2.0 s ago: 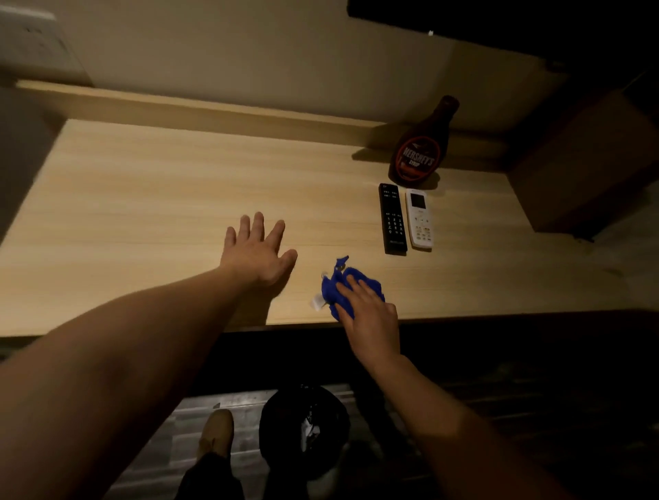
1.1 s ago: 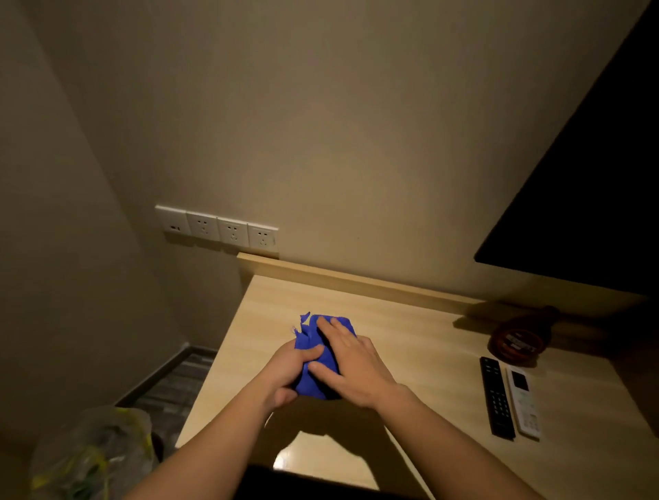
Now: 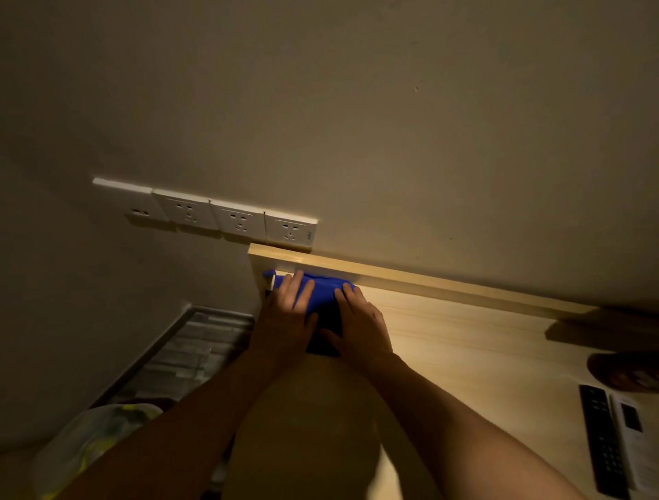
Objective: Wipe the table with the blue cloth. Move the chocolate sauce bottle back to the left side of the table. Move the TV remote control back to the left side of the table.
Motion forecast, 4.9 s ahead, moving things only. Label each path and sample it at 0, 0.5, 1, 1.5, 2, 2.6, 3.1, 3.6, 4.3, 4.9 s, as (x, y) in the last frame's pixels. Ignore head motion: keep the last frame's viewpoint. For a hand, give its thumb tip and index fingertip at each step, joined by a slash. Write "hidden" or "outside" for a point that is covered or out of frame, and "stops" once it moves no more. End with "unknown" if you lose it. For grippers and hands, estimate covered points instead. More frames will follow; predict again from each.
blue cloth: (317, 307) (302, 305) stops
brown chocolate sauce bottle: (628, 371) (628, 371) (628, 371) (651, 368) (633, 364) (490, 323) (400, 290) (386, 284) stops
left hand: (312, 316)/(303, 285) (373, 321)/(361, 287) (596, 377)/(570, 342) outside/(653, 359) (646, 370)/(639, 356) (487, 332)/(488, 309) (390, 297)/(391, 279) (372, 290)/(376, 270) (413, 357)/(384, 313) (473, 478)/(438, 422)
right hand: (322, 326)/(336, 290) (386, 336)/(404, 304) (641, 408)/(647, 390) outside outside (524, 340)/(525, 311) (421, 299)/(423, 275) (403, 291)/(406, 270) (491, 371)/(501, 343) (611, 472)/(627, 476)

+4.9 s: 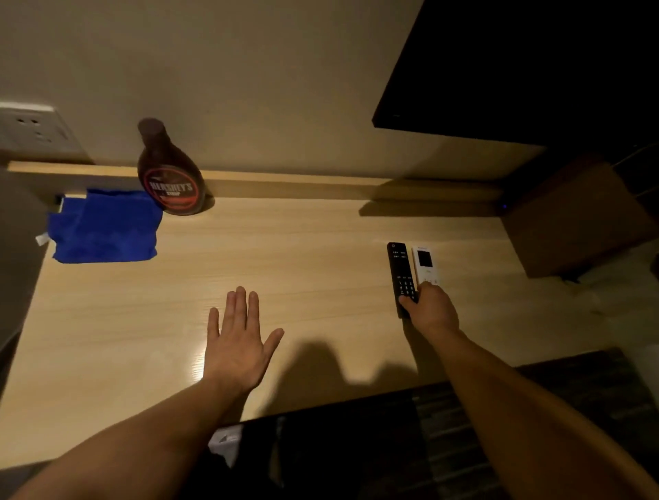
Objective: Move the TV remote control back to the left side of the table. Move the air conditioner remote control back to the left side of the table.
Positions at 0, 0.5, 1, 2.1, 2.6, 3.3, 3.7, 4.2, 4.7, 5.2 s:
black TV remote: (402, 278) (398, 277) (325, 273) (163, 255) stops
white air conditioner remote: (426, 270) (426, 270) (426, 270) (426, 270) (426, 270) (426, 270) (427, 271) (427, 278) (379, 282) (245, 261)
left hand: (277, 326)/(248, 292) (278, 326)/(249, 291) (253, 313)/(228, 283) (142, 339)/(100, 324) (138, 333)/(100, 322) (244, 326)/(209, 296) (301, 320)/(261, 292) (301, 321)/(261, 292) (293, 318)/(260, 290) (166, 309)/(120, 300)
right hand: (401, 296)/(416, 298) (398, 300)/(406, 303) (325, 294)/(334, 297) (161, 276)/(179, 270) (161, 270)/(187, 259) (309, 274)/(321, 261) (418, 278)/(434, 274) (419, 288)/(433, 289) (376, 294)/(384, 295) (237, 270)/(254, 269)

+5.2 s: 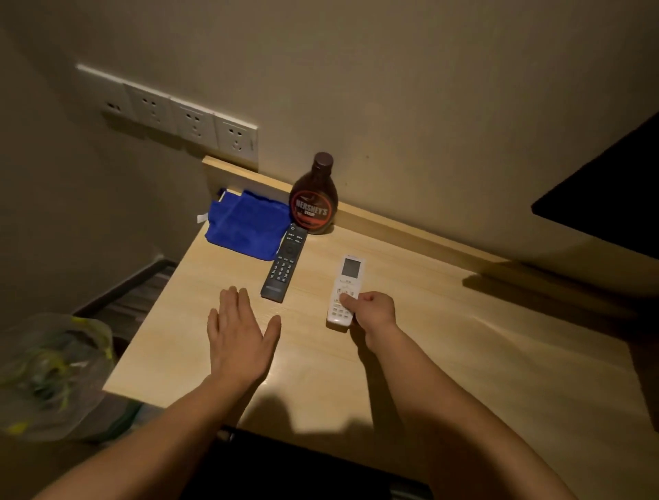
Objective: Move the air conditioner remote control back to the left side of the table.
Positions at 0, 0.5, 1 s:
white air conditioner remote: (346, 292) (312, 266) (310, 265)
left hand: (275, 312)/(242, 289) (268, 318)/(230, 296) (269, 318)/(231, 298)
right hand: (340, 298)/(356, 304) (305, 273)/(321, 277) (303, 273)/(318, 275)

